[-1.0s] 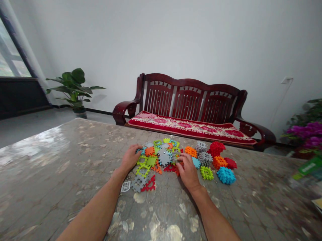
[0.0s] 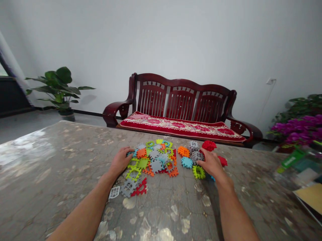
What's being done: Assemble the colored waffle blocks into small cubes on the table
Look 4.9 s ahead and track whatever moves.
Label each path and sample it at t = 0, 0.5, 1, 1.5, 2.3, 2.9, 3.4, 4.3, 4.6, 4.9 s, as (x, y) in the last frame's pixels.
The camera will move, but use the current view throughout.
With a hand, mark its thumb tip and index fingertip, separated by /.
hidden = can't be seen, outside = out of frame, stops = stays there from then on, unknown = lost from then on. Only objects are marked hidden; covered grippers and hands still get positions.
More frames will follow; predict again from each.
gray lattice waffle block: (197, 155) (197, 155) (204, 150) (194, 144) stops
gray window waffle block: (196, 157) (196, 157) (196, 157) (196, 157) (196, 157) (195, 156) (196, 156) (205, 154) (202, 153) (197, 155)
right hand: (199, 160)/(199, 149) (200, 160)/(200, 150) (204, 154)/(207, 145) (196, 148)/(197, 138) (171, 168)/(165, 165) (194, 159)/(196, 149) (195, 159)/(199, 151) (204, 159)/(210, 147) (201, 159)/(206, 147) (195, 160)/(199, 148)

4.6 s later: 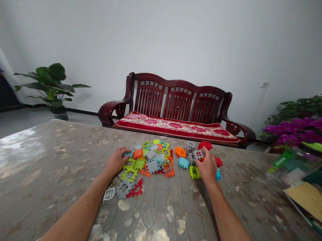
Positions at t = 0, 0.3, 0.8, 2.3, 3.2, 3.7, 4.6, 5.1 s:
gray window waffle block: (199, 154) (193, 155) (183, 160) (190, 147) stops
gray waffle block with round hole: (167, 165) (167, 165) (167, 165) (167, 165) (173, 160) (193, 157) stops
right hand: (197, 159)/(203, 148) (192, 160)/(196, 148) (184, 164)/(188, 150) (186, 149)/(190, 142) (172, 167)/(174, 154) (194, 158)/(196, 151) (192, 159)/(197, 152) (170, 168)/(169, 160)

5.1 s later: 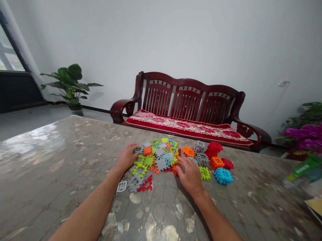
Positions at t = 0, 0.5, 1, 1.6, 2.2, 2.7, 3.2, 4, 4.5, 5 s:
gray cutout waffle block: (135, 183) (135, 183) (135, 183) (134, 186) (159, 162) (166, 159) (166, 161) (197, 144) (201, 141) (200, 143)
right hand: (179, 167)/(178, 159) (166, 167)/(168, 155) (167, 167)/(165, 157) (131, 198)/(132, 181) (160, 169)/(161, 155) (171, 165)/(173, 151) (171, 168)/(171, 153) (195, 147)/(200, 136) (203, 146)/(203, 134) (188, 152)/(184, 145)

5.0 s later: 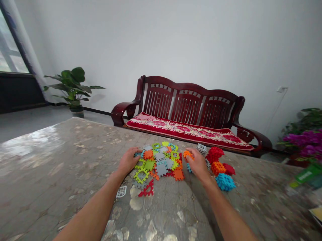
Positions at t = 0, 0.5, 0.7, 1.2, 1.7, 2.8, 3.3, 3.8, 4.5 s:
solid gray waffle block: hidden (162, 169) (162, 169) (162, 169) (165, 167) (165, 176) (162, 203) stops
left hand: (138, 156)/(142, 152) (138, 157)/(142, 153) (137, 157)/(142, 152) (134, 157)/(140, 150) (136, 155)/(140, 150) (136, 161)/(141, 158) (143, 156)/(147, 152) (149, 163)/(153, 156) (154, 166)/(159, 159)
right hand: (189, 156)/(185, 149) (173, 168)/(171, 159) (167, 172)/(166, 161) (168, 174)/(166, 168) (172, 170)/(171, 162) (170, 170)/(167, 167) (175, 167)/(172, 161) (172, 170)/(169, 163) (171, 169)/(168, 161)

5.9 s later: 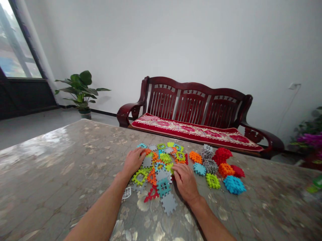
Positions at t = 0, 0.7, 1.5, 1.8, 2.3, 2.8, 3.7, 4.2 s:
light gray waffle block: hidden hidden (170, 154) (170, 154) (170, 155) (170, 155) (206, 146) (209, 147)
right hand: (176, 171)/(171, 169) (171, 156)/(170, 151) (174, 162)/(171, 159) (179, 161)/(174, 159) (178, 159)/(173, 154) (171, 158)/(169, 153) (207, 150)/(210, 141) (212, 150)/(215, 142)

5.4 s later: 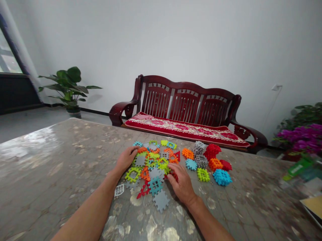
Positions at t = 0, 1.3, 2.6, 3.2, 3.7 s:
right hand: (170, 175)/(167, 167) (169, 176)/(167, 166) (188, 159)/(183, 153) (184, 156)/(186, 152) (184, 154)/(185, 152)

